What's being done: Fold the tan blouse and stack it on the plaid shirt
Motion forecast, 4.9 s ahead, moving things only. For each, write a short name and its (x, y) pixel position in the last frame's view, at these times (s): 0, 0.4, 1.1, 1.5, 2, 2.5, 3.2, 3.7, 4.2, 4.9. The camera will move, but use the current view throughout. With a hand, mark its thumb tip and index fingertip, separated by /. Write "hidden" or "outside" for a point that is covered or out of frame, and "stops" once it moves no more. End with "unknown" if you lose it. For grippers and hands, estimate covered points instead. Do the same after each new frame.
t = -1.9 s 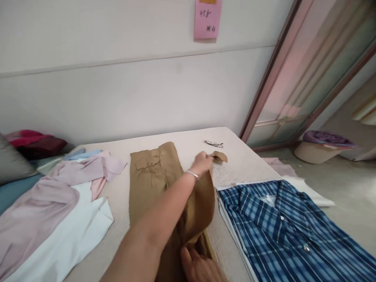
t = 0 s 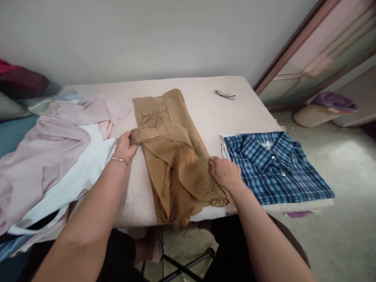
tan blouse: (174, 155) (176, 163) (174, 163) (175, 160) (174, 160) (175, 158) (177, 153) (177, 157) (177, 159) (175, 153)
left hand: (134, 132)/(138, 128) (134, 134)/(136, 129) (138, 135)/(136, 128) (138, 133)/(141, 129) (111, 119)/(110, 121) (118, 105)/(117, 110) (172, 100)/(174, 107) (184, 119)/(179, 111) (195, 146)/(192, 132) (195, 147)/(192, 132)
right hand: (213, 162)/(214, 165) (204, 150)/(207, 153) (206, 156)/(201, 157) (200, 160)/(195, 160) (196, 161)/(197, 160) (190, 179)/(183, 176) (202, 166)/(201, 166) (209, 179)/(207, 174) (204, 172)/(206, 178) (212, 174)/(210, 178)

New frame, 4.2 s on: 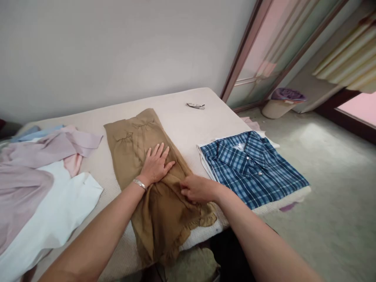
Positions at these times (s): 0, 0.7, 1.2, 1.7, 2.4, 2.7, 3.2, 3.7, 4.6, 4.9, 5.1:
left hand: (173, 162)/(168, 148) (173, 163)/(168, 148) (151, 195)/(146, 176) (153, 204)/(146, 184) (152, 202)/(146, 183) (135, 192)/(134, 175) (151, 200)/(148, 183) (149, 197)/(149, 182) (128, 193)/(133, 183) (129, 207)/(130, 191) (127, 205)/(129, 192)
right hand: (184, 190)/(186, 196) (193, 190)/(192, 194) (183, 201)/(184, 202) (147, 251)/(156, 260) (154, 247)/(159, 254) (147, 221)/(151, 232) (154, 201)/(162, 201) (168, 169)/(171, 172) (146, 209)/(140, 196) (145, 229)/(141, 220) (144, 239)/(144, 242)

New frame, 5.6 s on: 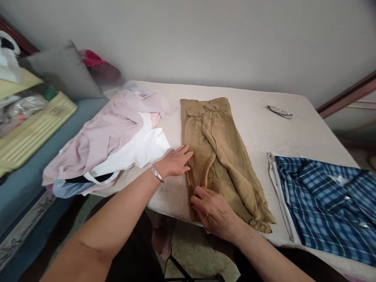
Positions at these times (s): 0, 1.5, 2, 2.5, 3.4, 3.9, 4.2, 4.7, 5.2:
tan blouse: (217, 158) (215, 157) (212, 155) (212, 156) (216, 164) (214, 154) (211, 149) (210, 144) (209, 146)
left hand: (189, 168)/(193, 154) (210, 206)/(209, 175) (210, 229)/(210, 191) (205, 230)/(212, 193) (214, 198)/(205, 196) (216, 110)/(217, 110) (207, 109)/(209, 111) (205, 114)/(208, 114) (204, 113)/(207, 112)
right hand: (197, 205)/(196, 209) (217, 170)/(211, 169) (208, 174)/(211, 170) (208, 171)/(210, 171) (204, 182)/(202, 180) unknown

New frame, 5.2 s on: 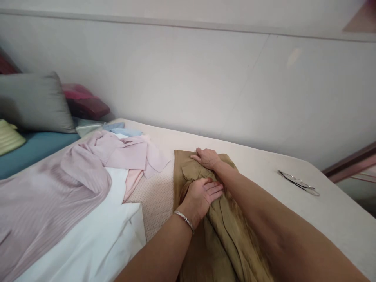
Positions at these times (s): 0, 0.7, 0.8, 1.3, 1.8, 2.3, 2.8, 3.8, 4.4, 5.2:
tan blouse: (217, 239) (216, 238) (216, 237) (226, 249) (230, 256) (229, 255) (224, 255) (229, 258) (231, 259) (227, 261)
left hand: (208, 179)/(212, 178) (202, 176)/(210, 176) (198, 173)/(210, 176) (186, 169)/(194, 174) (194, 183)/(197, 180) (194, 180)/(195, 179) (193, 180)/(192, 177) (197, 195)/(198, 197) (212, 196)/(211, 200) (211, 192)/(217, 185)
right hand: (191, 155)/(198, 154) (191, 155)/(194, 153) (193, 154)/(196, 153) (221, 218)/(226, 219) (251, 183)/(252, 187) (246, 181)/(243, 177) (242, 181)/(241, 175) (227, 199)/(225, 190) (216, 206)/(213, 202) (223, 193)/(222, 195)

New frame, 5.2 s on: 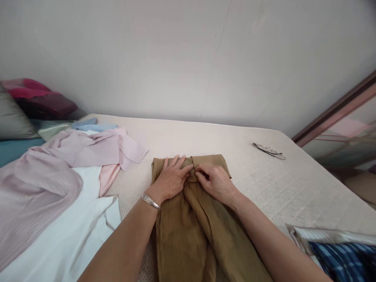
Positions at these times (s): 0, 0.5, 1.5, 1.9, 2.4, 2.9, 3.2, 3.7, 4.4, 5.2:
tan blouse: (203, 229) (203, 229) (202, 232) (203, 233) (205, 233) (205, 232) (203, 230) (204, 236) (212, 277) (212, 277)
left hand: (188, 173)/(195, 166) (174, 161)/(179, 152) (177, 184)/(178, 182) (181, 175)/(182, 177) (160, 164)/(158, 164) (156, 172)/(150, 168) (181, 170)/(185, 160) (200, 179)/(200, 166) (198, 180)/(200, 167) outside
right hand: (198, 172)/(198, 175) (198, 172)/(197, 170) (191, 183)/(186, 168) (191, 188)/(185, 173) (186, 190)/(182, 173) (187, 189)/(182, 172) (187, 190)/(182, 171) (202, 167)/(195, 156) (242, 205)/(239, 180) outside

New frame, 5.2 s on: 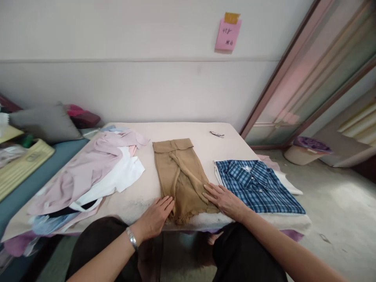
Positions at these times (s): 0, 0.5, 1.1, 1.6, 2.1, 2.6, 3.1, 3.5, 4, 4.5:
tan blouse: (181, 180) (179, 187) (177, 177) (177, 176) (177, 175) (177, 176) (177, 174) stops
left hand: (159, 218)/(175, 202) (153, 219)/(165, 216) (159, 156)/(160, 162) (159, 159)/(158, 164) (156, 160)/(156, 165) (158, 161)/(157, 164) (163, 160)/(160, 156) (170, 169)/(163, 161) (172, 176)/(167, 167) (160, 168)/(159, 166)
right hand: (216, 201)/(203, 194) (212, 208)/(202, 209) (191, 156)/(190, 163) (191, 156)/(189, 159) (196, 160)/(196, 164) (195, 161)/(195, 165) (192, 160)/(195, 162) (180, 169)/(187, 159) (179, 174)/(185, 163) (188, 167)/(192, 164)

